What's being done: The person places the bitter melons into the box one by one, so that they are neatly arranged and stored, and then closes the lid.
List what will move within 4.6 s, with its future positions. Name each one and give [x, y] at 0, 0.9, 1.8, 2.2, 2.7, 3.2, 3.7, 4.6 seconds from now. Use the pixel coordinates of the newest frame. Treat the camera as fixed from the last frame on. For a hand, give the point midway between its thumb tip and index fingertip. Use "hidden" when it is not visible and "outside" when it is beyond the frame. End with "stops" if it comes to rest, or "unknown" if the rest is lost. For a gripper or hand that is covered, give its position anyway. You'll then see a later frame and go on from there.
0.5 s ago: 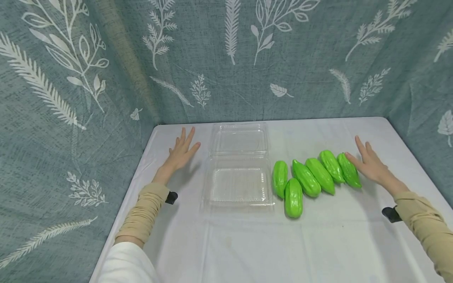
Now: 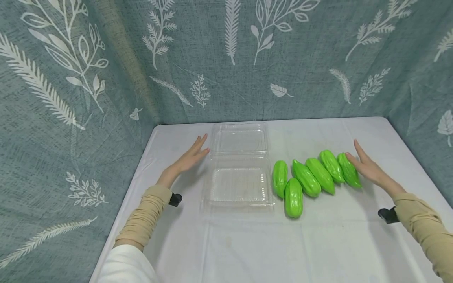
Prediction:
green bitter melon: [349, 170] [349, 170] [349, 170] [348, 163] [350, 163] [353, 160] [352, 157] [338, 152]
left hand: [200, 141] [209, 153] [215, 154] stops
right hand: [339, 145] [334, 151] [334, 150] [334, 150] [337, 150] [341, 146] [341, 144] [329, 138]

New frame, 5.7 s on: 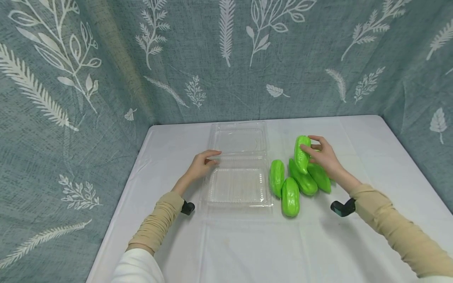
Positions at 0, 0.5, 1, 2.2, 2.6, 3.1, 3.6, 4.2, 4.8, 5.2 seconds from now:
green bitter melon: [302, 154] [285, 156] [269, 160] [237, 177] [232, 179] [225, 181] [220, 181] [215, 182] stops
right hand: [295, 140] [278, 142] [261, 147] [229, 164] [224, 165] [218, 167] [213, 167] [209, 171] stops

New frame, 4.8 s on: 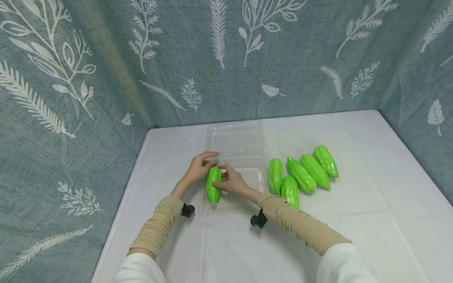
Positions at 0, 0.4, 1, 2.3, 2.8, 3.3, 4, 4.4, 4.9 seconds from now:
right hand: [207, 174] [207, 173] [208, 174] [213, 171] [216, 170] [223, 165] [242, 156] [255, 154] [277, 149]

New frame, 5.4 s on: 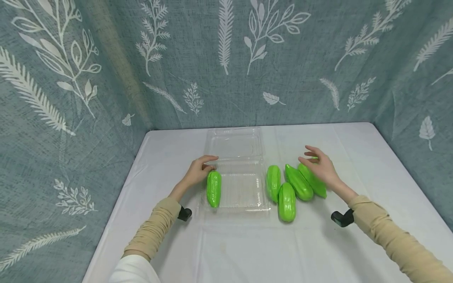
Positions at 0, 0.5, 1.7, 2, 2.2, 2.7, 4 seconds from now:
right hand: [292, 151] [304, 146] [307, 152] [305, 156] stops

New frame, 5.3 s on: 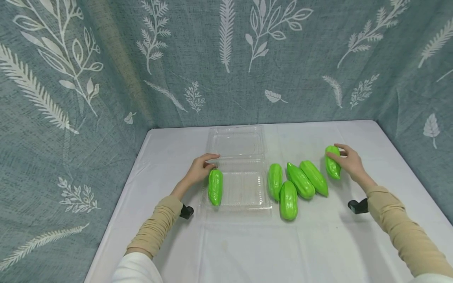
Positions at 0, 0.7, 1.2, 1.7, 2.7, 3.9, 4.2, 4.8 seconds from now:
green bitter melon: [333, 163] [338, 156] [334, 155] [327, 155] [312, 157] [292, 162] [286, 165] [275, 167]
right hand: [320, 148] [328, 141] [324, 141] [317, 140] [303, 142] [282, 147] [276, 149] [265, 151]

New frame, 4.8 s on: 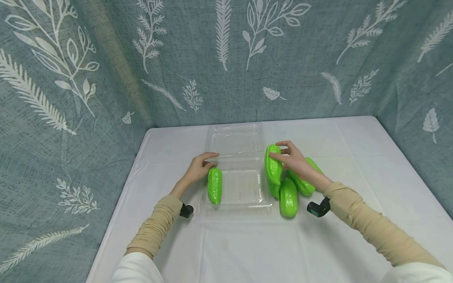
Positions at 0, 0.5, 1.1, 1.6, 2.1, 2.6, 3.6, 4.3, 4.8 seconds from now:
green bitter melon: [274, 164] [266, 167] [260, 171] [252, 175] [245, 180] [239, 185] [228, 187] stops
right hand: [263, 148] [255, 152] [249, 156] [241, 160] [235, 164] [229, 170] [220, 171] stops

